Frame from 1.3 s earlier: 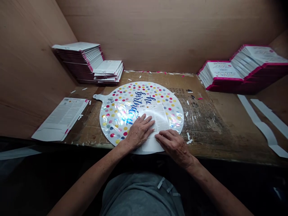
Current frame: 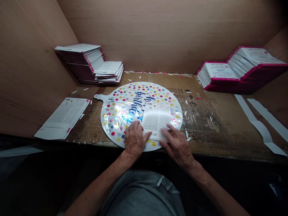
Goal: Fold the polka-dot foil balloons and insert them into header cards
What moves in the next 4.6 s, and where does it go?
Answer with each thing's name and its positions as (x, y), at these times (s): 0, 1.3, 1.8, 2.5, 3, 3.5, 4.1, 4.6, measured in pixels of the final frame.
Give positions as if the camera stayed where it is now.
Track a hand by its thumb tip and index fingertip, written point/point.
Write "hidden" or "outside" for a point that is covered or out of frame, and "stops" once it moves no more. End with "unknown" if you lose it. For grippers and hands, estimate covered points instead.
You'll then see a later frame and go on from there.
white printed card sleeve: (156, 122) (113, 76) (108, 68) stops
polka-dot foil balloon: (141, 113) (141, 113) (141, 113) (144, 114) (139, 114) (153, 112) (158, 113) (158, 99)
left hand: (150, 132)/(144, 131) (99, 72)/(103, 77) (127, 129)/(117, 116) (104, 106)/(110, 104) (120, 109)/(116, 101) (149, 136)/(142, 124) (147, 103)/(150, 109) (140, 104)/(142, 110)
right hand: (161, 142)/(162, 134) (133, 134)/(135, 136) (113, 111)/(117, 115) (109, 101)/(113, 106) (146, 103)/(148, 107) (147, 108)/(148, 101) (165, 135)/(164, 107) (166, 100)/(169, 105)

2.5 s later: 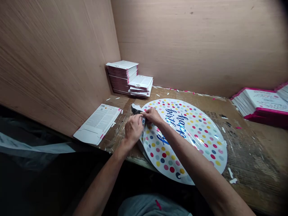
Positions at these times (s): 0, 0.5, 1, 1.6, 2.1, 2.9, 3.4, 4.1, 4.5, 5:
polka-dot foil balloon: (181, 135) (170, 132) (188, 134) (203, 140) (195, 121) (187, 118) (200, 126) (165, 131) (157, 129) (157, 135)
left hand: (139, 118)/(143, 117) (151, 123)/(148, 114) (185, 162)/(175, 145) (203, 130)/(204, 137) (180, 124)/(175, 128) (179, 122)/(175, 113) (180, 124)/(171, 111) (149, 142)/(152, 139) (147, 136)/(148, 128) (145, 131)/(158, 128)
right hand: (141, 113)/(144, 118) (180, 122)/(181, 126) (182, 128)/(182, 120) (216, 170)/(210, 133) (207, 124)/(207, 129) (208, 123)/(214, 118) (205, 142)/(202, 145) (179, 136)/(171, 135) (168, 127)/(172, 132) (166, 149)/(158, 145)

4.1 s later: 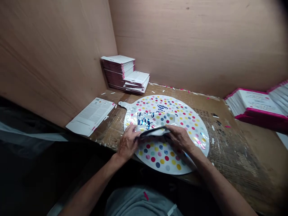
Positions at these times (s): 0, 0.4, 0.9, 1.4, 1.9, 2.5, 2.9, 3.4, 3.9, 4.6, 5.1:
polka-dot foil balloon: (155, 127) (148, 124) (147, 131) (144, 122) (142, 119) (144, 130) (160, 144) (173, 147) (161, 153) (158, 144) (162, 138)
white printed card sleeve: (91, 116) (91, 116) (91, 116) (91, 116) (91, 116) (91, 116) (92, 115) (126, 123) (142, 129) (147, 116) (152, 113)
left hand: (139, 137)/(141, 134) (137, 131)/(139, 123) (136, 126)/(149, 123) (139, 123)/(136, 129) (137, 120)/(133, 126) (143, 117)/(140, 122) (102, 119)/(96, 120) (140, 115)/(132, 117) (145, 140)/(143, 135) (146, 129)/(145, 132) (160, 133)/(150, 115)
right hand: (168, 132)/(161, 131) (159, 123)/(162, 128) (154, 143)/(147, 140) (153, 115)/(156, 120) unknown

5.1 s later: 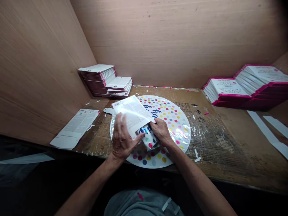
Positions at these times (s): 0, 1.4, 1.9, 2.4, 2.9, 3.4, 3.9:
white printed card sleeve: (132, 114) (144, 123) (156, 138) (161, 143) (162, 144) (161, 141) (170, 143)
left hand: (142, 131)/(130, 116) (133, 120)/(148, 121) (148, 130)/(140, 123) (158, 141)/(161, 132) (160, 142)/(163, 133) (159, 181)/(158, 164) (160, 152)/(151, 143)
right hand: (149, 120)/(150, 125) (140, 140)/(135, 139) (159, 159)/(156, 159) (165, 157)/(162, 156) (166, 165)/(172, 167) (169, 170)/(166, 165) (175, 167)/(170, 159)

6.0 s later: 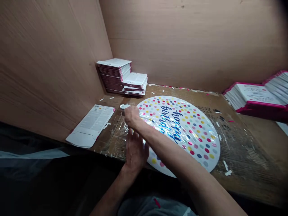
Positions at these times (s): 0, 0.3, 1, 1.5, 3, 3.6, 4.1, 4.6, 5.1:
polka-dot foil balloon: (176, 132) (175, 132) (170, 131) (182, 133) (183, 132) (180, 113) (179, 111) (193, 121) (162, 134)
left hand: (146, 138)/(144, 129) (132, 114)/(135, 112) (164, 143)/(159, 137) (183, 156)/(176, 142) (167, 131)/(165, 124) (162, 115)/(158, 111) (172, 117)/(165, 109) (177, 131)/(179, 118) (148, 141)/(153, 137)

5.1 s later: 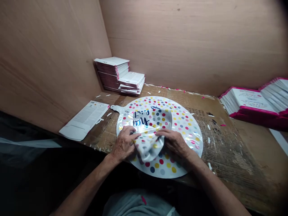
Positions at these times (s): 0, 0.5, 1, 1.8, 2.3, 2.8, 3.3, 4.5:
polka-dot foil balloon: (151, 133) (144, 125) (146, 125) (147, 131) (148, 132) (147, 121) (146, 123) (164, 146)
left hand: (136, 139)/(142, 135) (136, 136)/(138, 121) (136, 127)/(145, 126) (133, 136)/(145, 119) (130, 140)/(144, 127) (137, 125)/(138, 120) (144, 123)/(140, 112) unknown
right hand: (161, 137)/(156, 135) (149, 122)/(155, 128) (145, 140)/(139, 137) (156, 140)/(150, 136) (159, 140)/(149, 137) (154, 120)/(153, 121) (147, 115)/(151, 113) (163, 133)/(162, 135)

